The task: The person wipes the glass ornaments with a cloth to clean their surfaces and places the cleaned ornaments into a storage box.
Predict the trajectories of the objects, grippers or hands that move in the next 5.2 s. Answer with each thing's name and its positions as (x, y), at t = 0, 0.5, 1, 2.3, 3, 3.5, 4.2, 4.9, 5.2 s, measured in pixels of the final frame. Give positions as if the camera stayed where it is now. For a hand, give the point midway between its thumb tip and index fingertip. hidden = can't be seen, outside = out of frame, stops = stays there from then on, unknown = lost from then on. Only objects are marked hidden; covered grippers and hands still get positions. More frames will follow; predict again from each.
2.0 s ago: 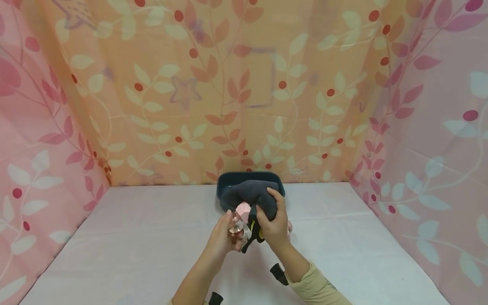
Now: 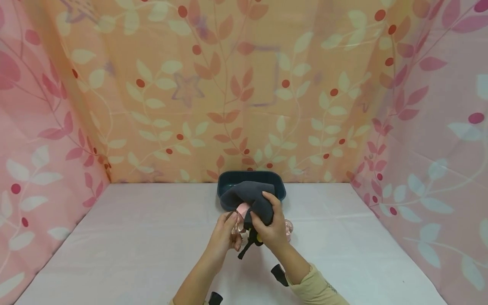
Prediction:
dark gray and yellow cloth: (252, 202) (254, 202) (261, 198) (255, 201) (265, 199) (250, 205) (253, 203) (264, 200) (252, 201)
left hand: (237, 215) (236, 218) (232, 211) (236, 215) (229, 209) (238, 216) (239, 214) (233, 213) (233, 216)
right hand: (256, 205) (263, 199) (266, 201) (262, 201) (275, 198) (252, 211) (258, 207) (271, 198) (255, 209)

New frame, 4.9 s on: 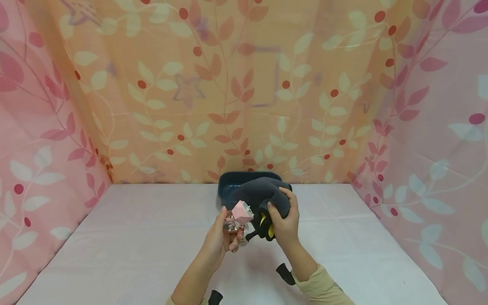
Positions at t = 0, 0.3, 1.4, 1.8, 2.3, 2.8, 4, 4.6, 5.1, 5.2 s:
dark gray and yellow cloth: (264, 200) (251, 201) (248, 206) (253, 203) (252, 204) (270, 201) (289, 204) stops
snow globe with pink base: (238, 216) (238, 214) (239, 222) (240, 218) (240, 216) (238, 202) (230, 187) (236, 189) (238, 193) (238, 193)
left hand: (233, 214) (233, 217) (236, 223) (236, 220) (238, 216) (236, 202) (232, 182) (237, 189) stops
right hand: (271, 199) (255, 210) (251, 200) (260, 193) (256, 194) (280, 185) (303, 187) stops

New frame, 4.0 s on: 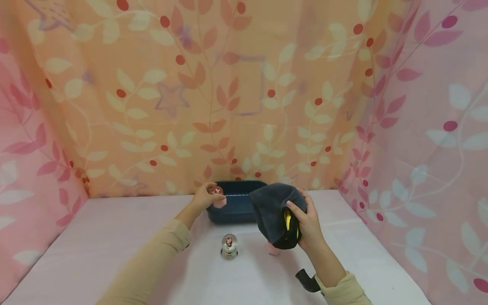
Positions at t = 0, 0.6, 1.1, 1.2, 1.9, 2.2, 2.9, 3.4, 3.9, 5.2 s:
left hand: (219, 192) (224, 199) (224, 201) (223, 199) (209, 197) (206, 203) (210, 233) (217, 246) (226, 249) (226, 252)
right hand: (291, 195) (291, 198) (291, 198) (292, 198) (294, 198) (296, 197) (300, 196) stops

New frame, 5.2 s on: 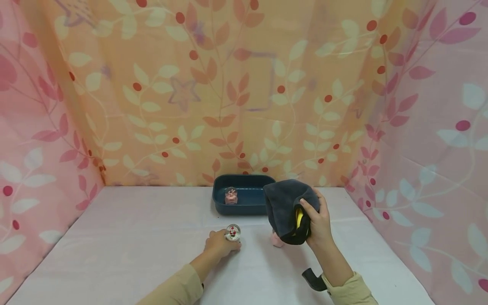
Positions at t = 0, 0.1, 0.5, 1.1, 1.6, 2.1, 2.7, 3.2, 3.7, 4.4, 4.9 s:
dark gray and yellow cloth: (291, 209) (290, 209) (289, 209) (276, 206) (263, 205) (258, 205) (251, 209) (250, 209) (255, 206) (256, 203) (260, 199)
Santa snow globe with white base: (233, 235) (233, 235) (234, 230) (232, 220) (238, 213) (242, 213) (242, 227) (245, 222) (246, 219) (248, 222) (249, 216)
left hand: (233, 242) (233, 241) (237, 238) (239, 227) (242, 221) (247, 221) (251, 228) (251, 228) (249, 225) (254, 219) (247, 211)
right hand: (305, 194) (305, 194) (303, 194) (288, 194) (275, 196) (260, 208) (251, 209) (259, 195) (270, 193) (264, 200) (269, 196)

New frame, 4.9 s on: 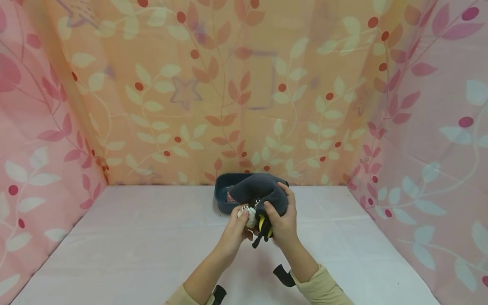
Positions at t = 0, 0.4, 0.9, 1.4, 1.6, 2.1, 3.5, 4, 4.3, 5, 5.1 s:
dark gray and yellow cloth: (262, 197) (260, 199) (263, 200) (256, 199) (258, 197) (258, 198) (254, 198) (257, 198) (259, 199) (251, 202) (251, 203)
right hand: (270, 194) (270, 193) (276, 189) (265, 197) (267, 195) (268, 194) (262, 199) (265, 197) (267, 197) (257, 207) (256, 207)

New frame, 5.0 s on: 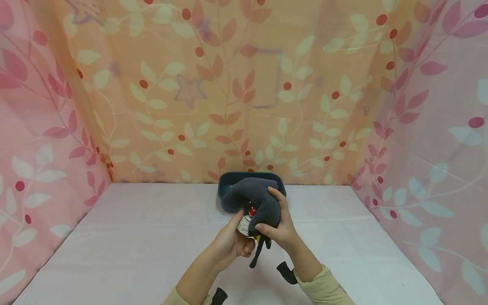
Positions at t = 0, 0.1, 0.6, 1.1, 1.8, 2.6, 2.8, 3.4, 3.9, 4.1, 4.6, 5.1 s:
Santa snow globe with white base: (248, 219) (248, 220) (248, 216) (250, 219) (248, 216) (250, 221) (251, 223) (243, 217) (236, 215) (235, 215) (242, 213) (236, 207)
left hand: (251, 217) (250, 217) (249, 214) (250, 219) (247, 218) (251, 226) (252, 227) (240, 219) (240, 212) (240, 214) (239, 213) (233, 209)
right hand: (262, 207) (261, 207) (264, 202) (271, 197) (279, 198) (267, 201) (268, 198) (279, 192) (251, 205) (252, 203) (261, 192) (271, 193)

